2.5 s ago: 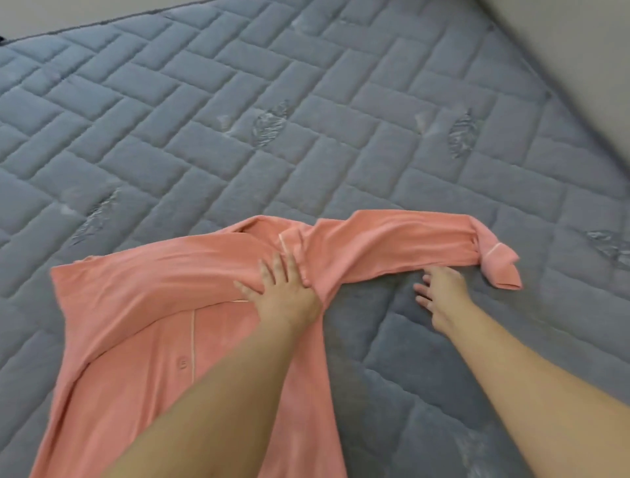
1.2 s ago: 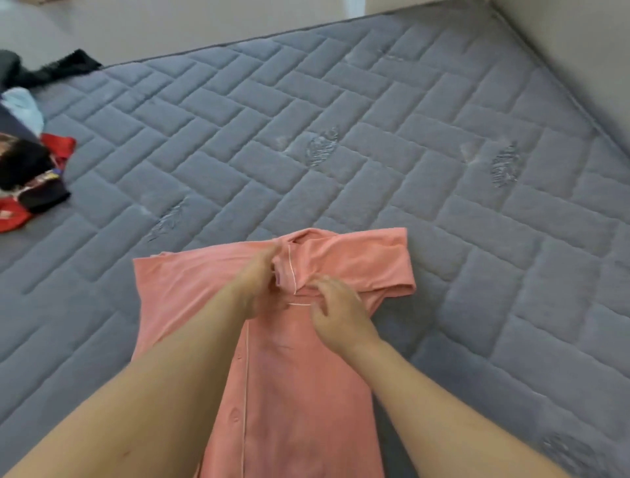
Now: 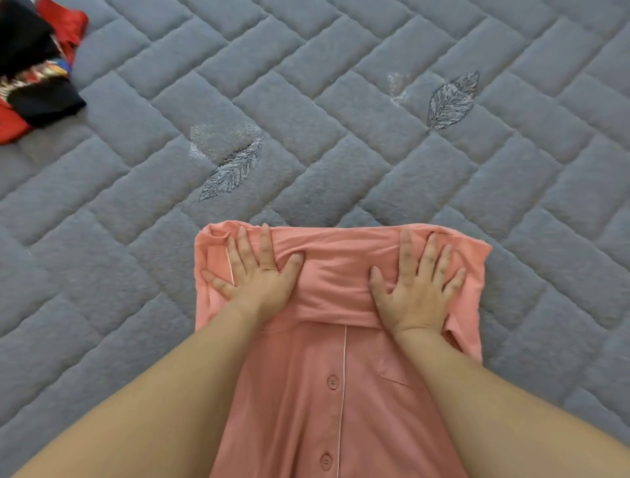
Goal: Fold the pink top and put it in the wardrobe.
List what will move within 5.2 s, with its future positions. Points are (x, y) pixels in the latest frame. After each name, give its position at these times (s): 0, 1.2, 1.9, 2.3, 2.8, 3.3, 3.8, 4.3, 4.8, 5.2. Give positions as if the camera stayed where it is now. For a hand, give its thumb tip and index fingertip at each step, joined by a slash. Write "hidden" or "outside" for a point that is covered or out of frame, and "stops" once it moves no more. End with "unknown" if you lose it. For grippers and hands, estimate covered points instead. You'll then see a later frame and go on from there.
pink button-up top: (340, 345) (339, 452) outside (354, 387) (336, 324) (334, 323) (295, 329) outside outside (242, 439)
left hand: (299, 252)/(266, 223) (236, 454)/(179, 423) outside (147, 342)/(166, 328) (265, 246)/(220, 251) (263, 244)/(227, 252) (212, 334)/(201, 338) outside unknown
right hand: (374, 268)/(406, 234) (415, 439)/(460, 410) outside (575, 325)/(547, 293) (375, 254)/(393, 224) (374, 255)/(390, 229) (225, 255)/(233, 221) outside unknown

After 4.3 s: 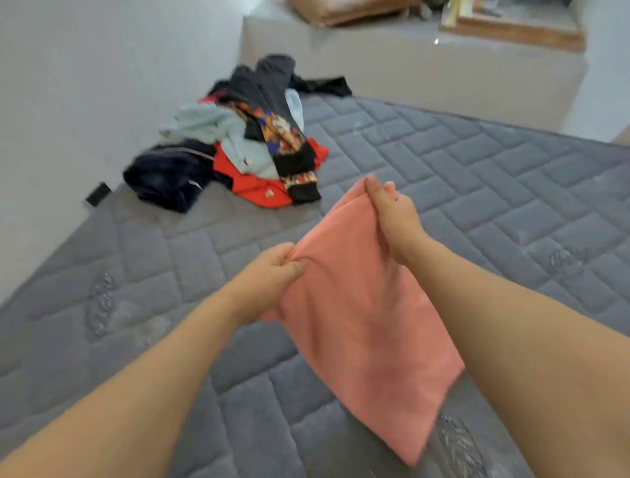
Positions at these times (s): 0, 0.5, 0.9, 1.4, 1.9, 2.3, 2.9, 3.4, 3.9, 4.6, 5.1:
pink button-up top: (364, 310) (353, 247) (425, 443) (385, 391) (390, 403) (532, 312) hidden hidden hidden hidden hidden
left hand: (303, 264)/(308, 269) (424, 315)/(415, 287) outside (335, 362)/(338, 362) (349, 379)/(349, 373) (446, 343)/(466, 333) unknown
right hand: (367, 176)/(365, 193) (478, 164)/(457, 182) (521, 439)/(530, 446) (392, 306)/(410, 309) (403, 344)/(403, 340) outside/(613, 312) unknown

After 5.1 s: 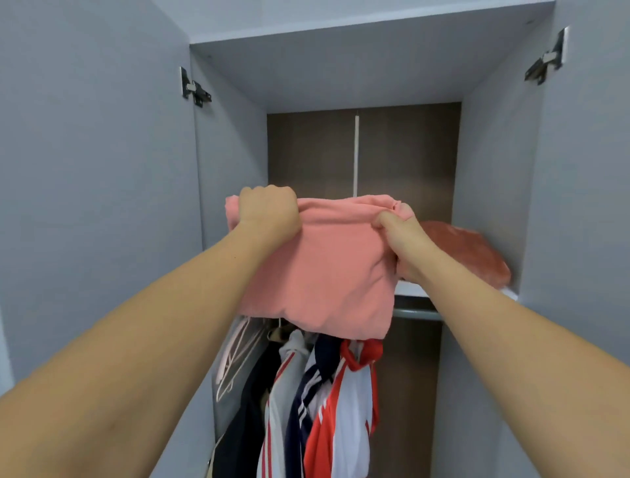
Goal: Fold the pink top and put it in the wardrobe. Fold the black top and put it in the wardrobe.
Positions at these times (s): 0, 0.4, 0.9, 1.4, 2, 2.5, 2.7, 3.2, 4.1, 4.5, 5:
pink button-up top: (325, 266) (304, 205) (298, 190) (297, 243) (299, 249) (302, 242) (302, 242) (302, 242) (302, 242) hidden hidden
left hand: (281, 210)/(286, 211) (266, 161)/(268, 159) (274, 159)/(276, 157) (291, 227)/(292, 219) (294, 232)/(292, 232) (286, 219)/(282, 212) (276, 209)/(272, 202) (236, 214)/(228, 198) outside unknown
right hand: (377, 226)/(365, 209) (342, 172)/(351, 162) (327, 167)/(332, 165) (318, 225)/(327, 223) (313, 237)/(319, 238) (308, 218)/(316, 214) (303, 212)/(310, 205) (270, 222)/(273, 209) (4, 263)/(23, 213) unknown

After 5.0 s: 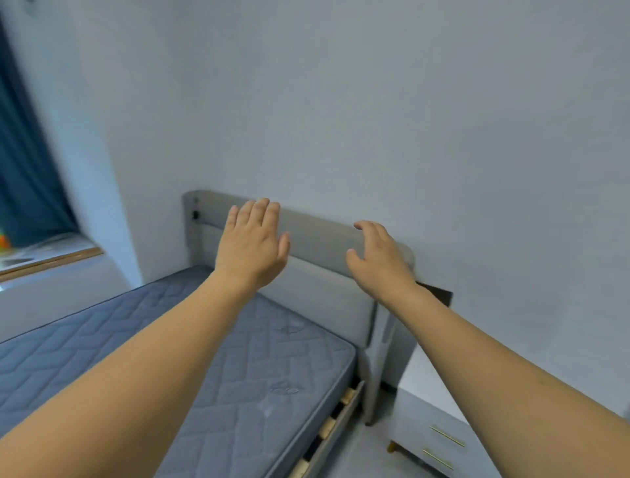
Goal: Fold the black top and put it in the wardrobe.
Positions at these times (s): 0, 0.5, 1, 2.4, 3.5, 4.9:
left hand: (285, 233)/(273, 203) outside outside outside outside outside
right hand: (351, 250)/(358, 223) outside outside outside outside outside

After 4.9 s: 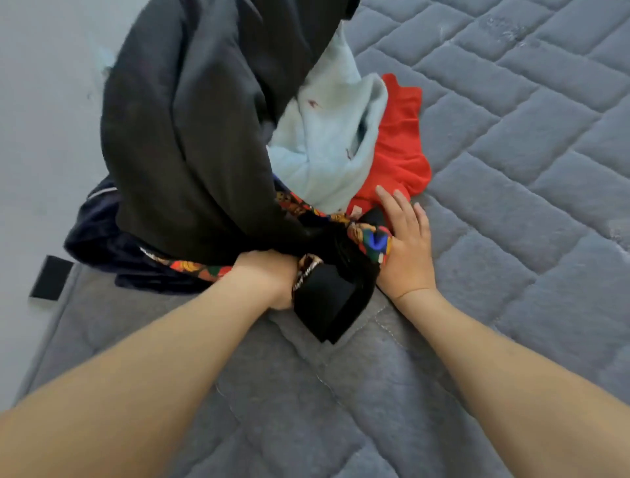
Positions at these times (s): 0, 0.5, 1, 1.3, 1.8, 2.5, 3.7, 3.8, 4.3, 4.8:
black sweatshirt with teddy bear print: (212, 143) (227, 200) outside outside outside hidden hidden hidden hidden hidden
left hand: (291, 293)/(289, 273) (303, 304)/(295, 273) outside outside outside outside unknown
right hand: (369, 238)/(365, 221) (419, 343)/(411, 306) outside outside outside unknown

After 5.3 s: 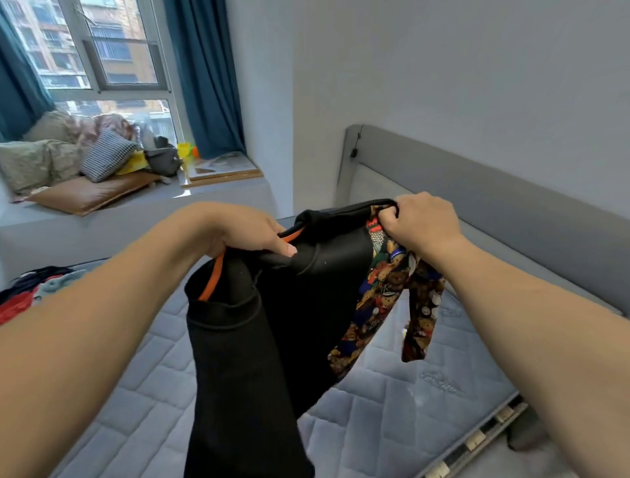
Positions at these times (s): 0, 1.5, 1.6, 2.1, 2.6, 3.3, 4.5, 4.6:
black sweatshirt with teddy bear print: (300, 320) (281, 359) (268, 358) (270, 360) (243, 361) (255, 365) (298, 381) (297, 386)
left hand: (293, 254)/(285, 265) (210, 404)/(212, 409) (187, 390)/(180, 399) (125, 422)/(118, 443) (109, 397)/(108, 400) (112, 462)/(108, 471) (309, 441)/(300, 432) (347, 453)/(332, 438)
right hand: (389, 206)/(404, 221) (232, 375)/(233, 377) (219, 363)/(220, 367) (217, 405)/(216, 392) (191, 410)/(182, 397) (194, 414)/(192, 405) (369, 397)/(389, 393) (373, 407)/(384, 408)

